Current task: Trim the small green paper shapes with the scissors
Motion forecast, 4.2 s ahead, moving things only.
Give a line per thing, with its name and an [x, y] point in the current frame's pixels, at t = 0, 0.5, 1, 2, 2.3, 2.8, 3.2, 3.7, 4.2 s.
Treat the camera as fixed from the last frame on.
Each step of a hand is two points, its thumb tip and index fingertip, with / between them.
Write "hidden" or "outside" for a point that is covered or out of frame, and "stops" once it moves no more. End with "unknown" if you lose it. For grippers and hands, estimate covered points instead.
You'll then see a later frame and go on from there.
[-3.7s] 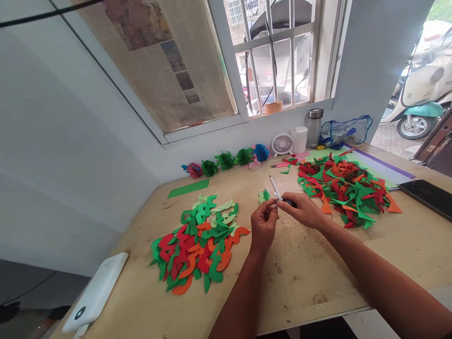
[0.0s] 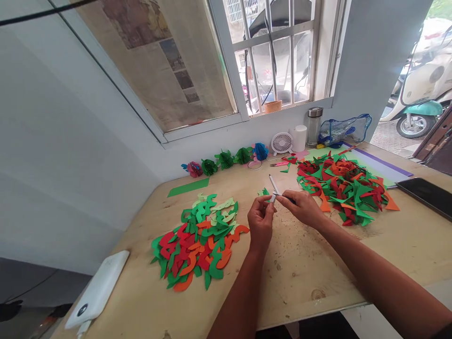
scissors: [280, 196] [298, 181] [293, 185] [277, 208] [277, 208] [277, 208] [277, 208] [279, 205] [286, 201]
small white piece of tape: [273, 199] [291, 199] [281, 198] [268, 206] stops
left hand: [273, 204]/[272, 199] [293, 205]/[294, 199] [281, 202]/[282, 198] [267, 207]/[266, 202] [266, 207]/[269, 206] [266, 208]/[269, 207] [265, 208]/[266, 207] stops
right hand: [277, 198]/[287, 209] [291, 184]/[297, 188] [286, 190]/[294, 193] [272, 211]/[283, 208] [273, 212]/[282, 209] [273, 212]/[281, 209] [273, 211]/[282, 209] [275, 209]/[285, 207] [283, 205]/[289, 202]

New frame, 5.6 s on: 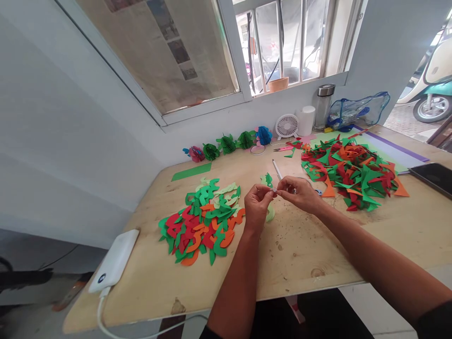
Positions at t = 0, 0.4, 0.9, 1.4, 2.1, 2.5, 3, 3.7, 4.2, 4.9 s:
right hand: [277, 192]/[279, 194] [278, 193]/[280, 196] [278, 195]/[280, 198] [277, 196]/[280, 198] [277, 195]/[281, 198] [277, 195]/[281, 198] [280, 187]/[280, 184] [281, 192]/[278, 185] [282, 190]/[278, 184] [282, 184]/[280, 177]

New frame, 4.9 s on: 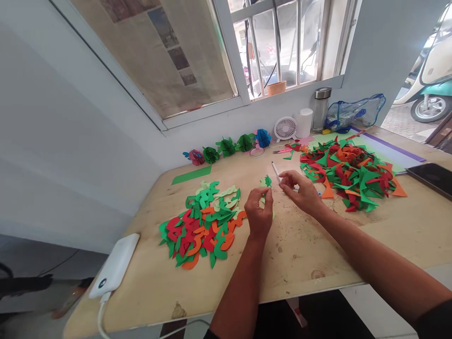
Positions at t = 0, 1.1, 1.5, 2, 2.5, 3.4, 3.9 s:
small white piece of tape: [270, 188] [271, 193] [271, 193] [269, 193] [272, 193] [255, 178] [261, 178]
left hand: [269, 193]/[272, 192] [270, 192]/[271, 200] [269, 194]/[268, 199] [266, 191]/[267, 195] [270, 194]/[269, 193] [272, 194]/[259, 179] [273, 196]/[263, 179]
right hand: [281, 186]/[279, 179] [275, 193]/[273, 189] [275, 192]/[273, 187] [278, 190]/[276, 188] [280, 187]/[279, 187] [276, 197]/[277, 196] [277, 199]/[277, 198]

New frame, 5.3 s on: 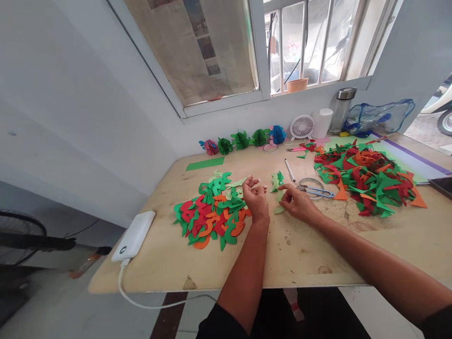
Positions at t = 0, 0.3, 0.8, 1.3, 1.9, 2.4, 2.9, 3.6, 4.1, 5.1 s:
small white piece of tape: [251, 177] [257, 172] [258, 171] [263, 171] [261, 171] [265, 170] [272, 171] [275, 171] [280, 171] [284, 172]
small light green paper shape: [279, 209] [280, 202] [280, 199] [279, 197] [278, 196] [280, 191] [282, 186] [283, 188] [284, 189] [286, 189]
left hand: [262, 187]/[253, 177] [272, 186]/[260, 174] [277, 186]/[261, 172] [277, 186]/[262, 172] [274, 186]/[263, 172] [274, 187]/[267, 171] [278, 189]/[275, 172] [279, 190]/[277, 172] [280, 191]/[283, 172] [283, 193]/[287, 173]
right hand: [282, 203]/[277, 193] [283, 198]/[280, 182] [281, 196]/[281, 177] [279, 196]/[280, 179] [279, 198]/[279, 180] [287, 187]/[285, 184] [288, 188]/[284, 190] [287, 190]/[286, 192] stops

